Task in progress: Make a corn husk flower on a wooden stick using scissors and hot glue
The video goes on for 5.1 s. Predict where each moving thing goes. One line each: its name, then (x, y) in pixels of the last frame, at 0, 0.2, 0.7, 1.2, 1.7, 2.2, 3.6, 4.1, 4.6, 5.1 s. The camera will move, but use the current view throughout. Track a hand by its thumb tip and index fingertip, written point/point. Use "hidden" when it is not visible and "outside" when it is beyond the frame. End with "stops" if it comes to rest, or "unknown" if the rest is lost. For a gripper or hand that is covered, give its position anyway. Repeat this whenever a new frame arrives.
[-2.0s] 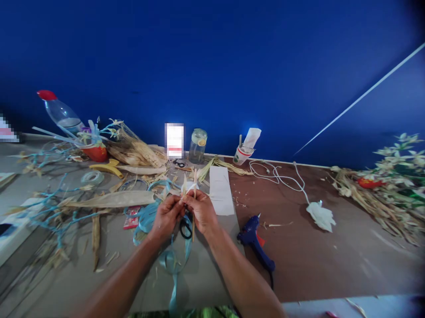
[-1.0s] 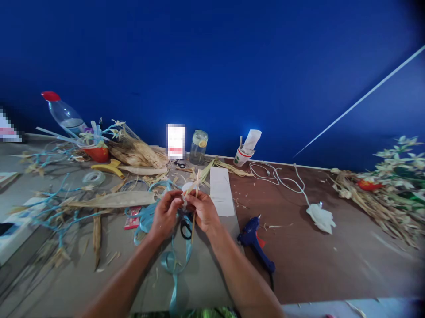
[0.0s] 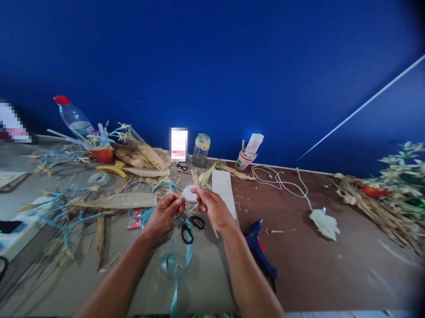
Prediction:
wooden stick: (206, 208) (209, 211) (217, 218) hidden hidden hidden (203, 226) (208, 228) (214, 229) (218, 224)
small folded corn husk petal piece: (181, 195) (182, 195) (181, 201) (185, 205) (189, 212) (192, 211) (186, 196) (189, 202) (190, 207) (184, 196)
left hand: (182, 199)/(183, 204) (183, 200)/(182, 205) (186, 203)/(183, 207) (186, 206)/(187, 209) (187, 212)/(191, 216) (187, 213)/(190, 217) (182, 202)/(182, 197) (185, 203)/(187, 205) (185, 208)/(186, 211) (183, 200)/(181, 200)
right hand: (200, 190)/(192, 193) (194, 200)/(188, 198) (186, 199)/(189, 213) (188, 199)/(192, 217) (189, 201)/(199, 223) (196, 202)/(204, 223) (187, 194)/(186, 209) (193, 192)/(190, 213) (193, 195)/(198, 221) (203, 188)/(198, 204)

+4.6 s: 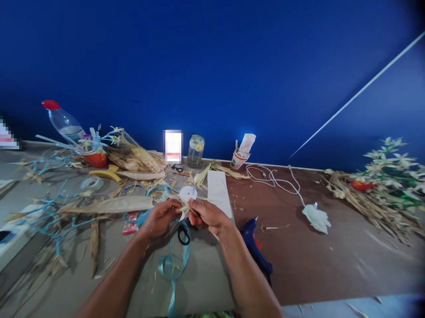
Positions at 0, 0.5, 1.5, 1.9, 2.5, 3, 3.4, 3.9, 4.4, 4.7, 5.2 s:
wooden stick: (209, 229) (213, 223) (219, 227) stops
small folded corn husk petal piece: (185, 208) (178, 198) (183, 199) (184, 200) (183, 199) (183, 199) (182, 199) (185, 197) (188, 192) (188, 191) (183, 196)
left hand: (180, 209)/(182, 212) (177, 201)/(176, 202) (182, 203)/(179, 202) (182, 203)/(182, 207) (181, 205)/(185, 206) (182, 203)/(183, 205) (181, 202)/(181, 203) (186, 205)/(184, 206) (179, 202)/(180, 202) (178, 201)/(178, 202) (183, 204)/(184, 199)
right hand: (188, 196)/(193, 222) (198, 189)/(193, 204) (181, 203)/(182, 201) (184, 200)/(186, 199) (183, 201)/(183, 206) (185, 202)/(181, 205) (187, 201)/(183, 197) (184, 202)/(184, 201) (187, 200)/(186, 202) (187, 200)/(185, 201) (184, 203)/(182, 205)

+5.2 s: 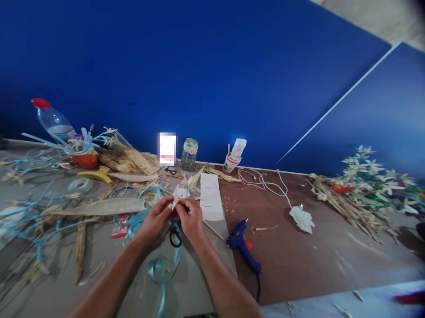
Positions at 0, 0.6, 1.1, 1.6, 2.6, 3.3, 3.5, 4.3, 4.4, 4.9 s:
small folded corn husk petal piece: (176, 198) (155, 187) (148, 181) (131, 179) (148, 182) (160, 187) (170, 189) (173, 202) (174, 204) (174, 207)
pale corn husk strip: hidden hidden hidden hidden (170, 200) (177, 199) (177, 194) (183, 200) stops
left hand: (175, 205)/(177, 200) (159, 199)/(158, 195) (147, 192)/(148, 190) (138, 189)/(136, 189) (150, 191)/(148, 193) (160, 195)/(159, 194) (168, 201)/(170, 201) (174, 205)/(173, 207) (174, 206)/(173, 208) (174, 207)/(174, 205)
right hand: (177, 205)/(174, 206) (199, 198)/(194, 197) (187, 199)/(186, 199) (170, 204)/(166, 205) (180, 203)/(179, 207) (185, 204)/(182, 199) (180, 203)/(179, 196) (185, 194)/(186, 198) (187, 194)/(189, 196) (191, 190)/(193, 196)

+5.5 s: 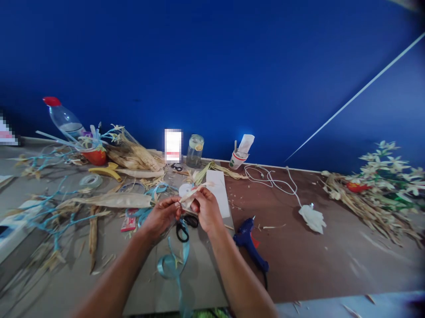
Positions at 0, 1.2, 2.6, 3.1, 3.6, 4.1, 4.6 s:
small folded corn husk petal piece: (181, 202) (176, 198) (163, 190) (167, 191) (172, 193) (175, 200) (175, 200)
pale corn husk strip: (191, 197) (189, 193) (179, 185) (182, 187) (185, 191) (187, 198) (187, 198)
black-handled scissors: (183, 224) (183, 224) (193, 214) (207, 212) stops
left hand: (182, 205)/(184, 203) (176, 201)/(178, 199) (166, 197)/(166, 195) (169, 199)/(168, 197) (172, 201)/(171, 199) (174, 204)/(176, 202) (174, 203)/(175, 202)
right hand: (194, 192)/(196, 194) (207, 194)/(207, 184) (198, 223)/(193, 212) (204, 222)/(199, 211) (204, 222)/(198, 211) (204, 219)/(199, 211) (206, 219)/(200, 212)

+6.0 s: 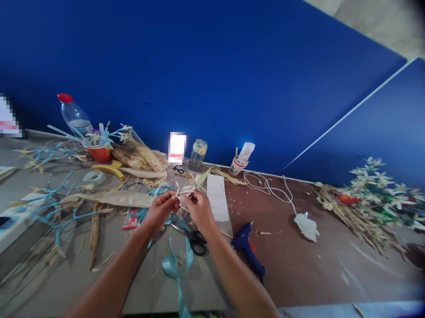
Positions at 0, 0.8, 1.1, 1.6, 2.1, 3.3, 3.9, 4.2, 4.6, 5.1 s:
small folded corn husk petal piece: (177, 189) (181, 208) (175, 196) (176, 187) (173, 184) (173, 185) (171, 185) (172, 185) (181, 192) (181, 192)
pale corn husk strip: (185, 197) (187, 202) (185, 195) (181, 198) (178, 202) (184, 196) (179, 196) (179, 197) (182, 203) (184, 206)
left hand: (177, 196)/(178, 199) (184, 201)/(183, 199) (179, 198)/(179, 201) (175, 193)/(174, 200) (170, 192)/(169, 202) (179, 198)/(175, 197) (176, 194)/(172, 195) (177, 195)/(174, 196) (185, 201)/(180, 203) (185, 199)/(180, 202)
right hand: (183, 196)/(182, 197) (184, 199)/(185, 204) (182, 200)/(185, 202) (180, 204)/(185, 201) (181, 201)/(184, 209) (191, 196)/(191, 196) (183, 200)/(182, 206) (182, 202)/(181, 207) (183, 199)/(183, 200) (187, 199)/(185, 202)

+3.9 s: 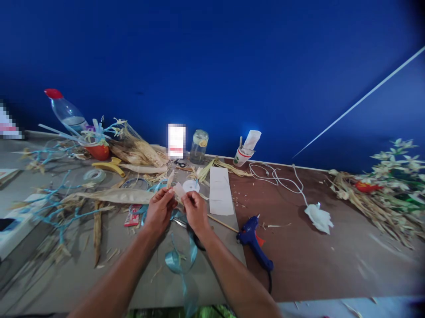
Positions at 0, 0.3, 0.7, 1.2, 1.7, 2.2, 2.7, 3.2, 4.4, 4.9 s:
small folded corn husk petal piece: (170, 181) (170, 181) (181, 187) (180, 187) (179, 187) (181, 195) (170, 180) (176, 183) (180, 185) (180, 186)
pale corn husk strip: (179, 192) (178, 193) (183, 199) (184, 201) (183, 202) (189, 200) (189, 203) (182, 206) (186, 202) (186, 202)
left hand: (175, 190)/(172, 191) (176, 191)/(173, 191) (185, 197)/(180, 199) (185, 195)/(180, 197) (185, 196)/(180, 200) (185, 198)/(182, 200) (177, 190)/(177, 188) (184, 195)/(180, 199) stops
right hand: (183, 196)/(183, 201) (182, 198)/(182, 203) (183, 195)/(183, 196) (187, 194)/(186, 197) (186, 195)/(185, 199) (193, 191)/(193, 197) (193, 190)/(189, 195) (183, 196)/(182, 204) (191, 196)/(188, 195) (187, 194)/(188, 196)

